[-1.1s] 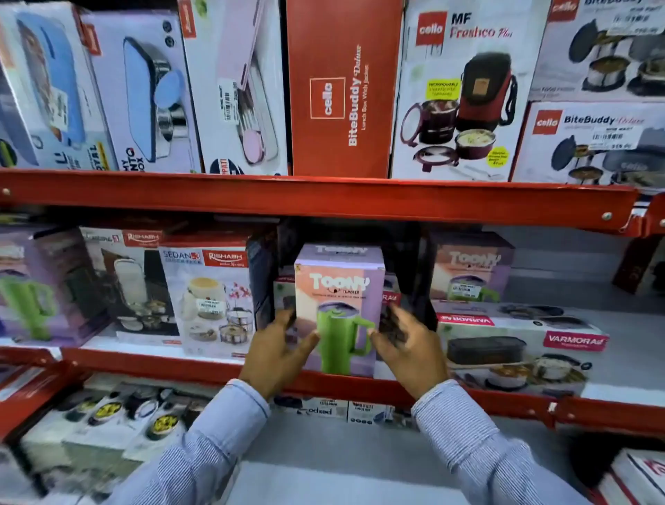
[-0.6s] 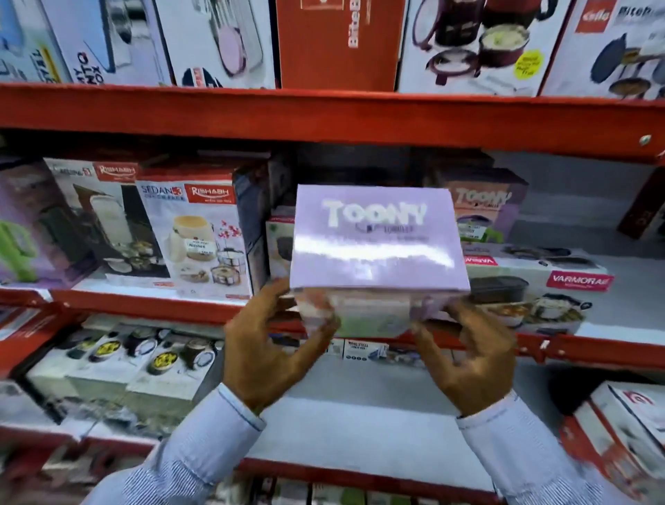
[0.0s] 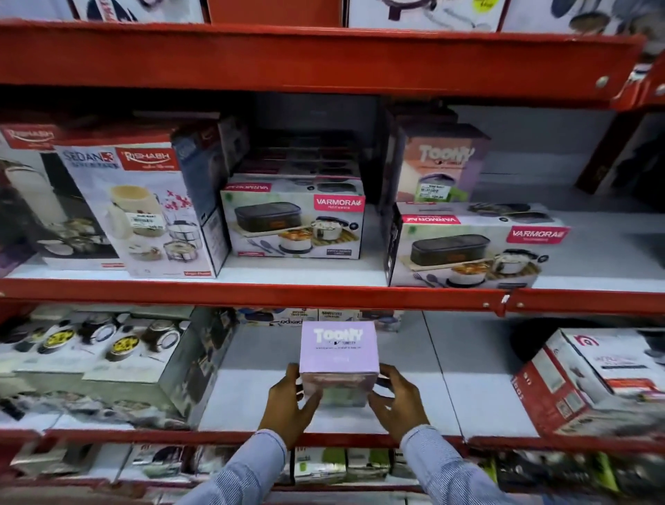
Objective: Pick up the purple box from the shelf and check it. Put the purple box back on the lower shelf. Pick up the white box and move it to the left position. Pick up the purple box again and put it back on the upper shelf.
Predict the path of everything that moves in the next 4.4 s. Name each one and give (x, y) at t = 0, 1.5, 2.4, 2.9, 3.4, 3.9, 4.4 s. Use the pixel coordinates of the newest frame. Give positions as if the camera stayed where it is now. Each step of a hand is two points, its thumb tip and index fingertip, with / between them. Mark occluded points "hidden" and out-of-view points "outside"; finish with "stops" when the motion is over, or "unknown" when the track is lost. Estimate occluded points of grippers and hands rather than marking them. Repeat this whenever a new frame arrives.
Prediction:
purple Toony tumbler box: (339, 362) (343, 361) (343, 361) (343, 361) (343, 361) (341, 369) (359, 384)
white Varmora lunchbox carton: (474, 247) (480, 249) (300, 232) (289, 244) stops
left hand: (323, 394)/(315, 372) (429, 279)/(394, 234) (237, 256)/(215, 234) (229, 264)/(214, 251) (225, 314)/(207, 291) (323, 392)/(313, 360) (342, 408)/(318, 360)
right hand: (368, 393)/(367, 366) (517, 266)/(555, 244) (378, 258)/(381, 227) (367, 271)/(367, 244) (411, 310)/(407, 294) (371, 386)/(367, 358) (403, 394)/(407, 356)

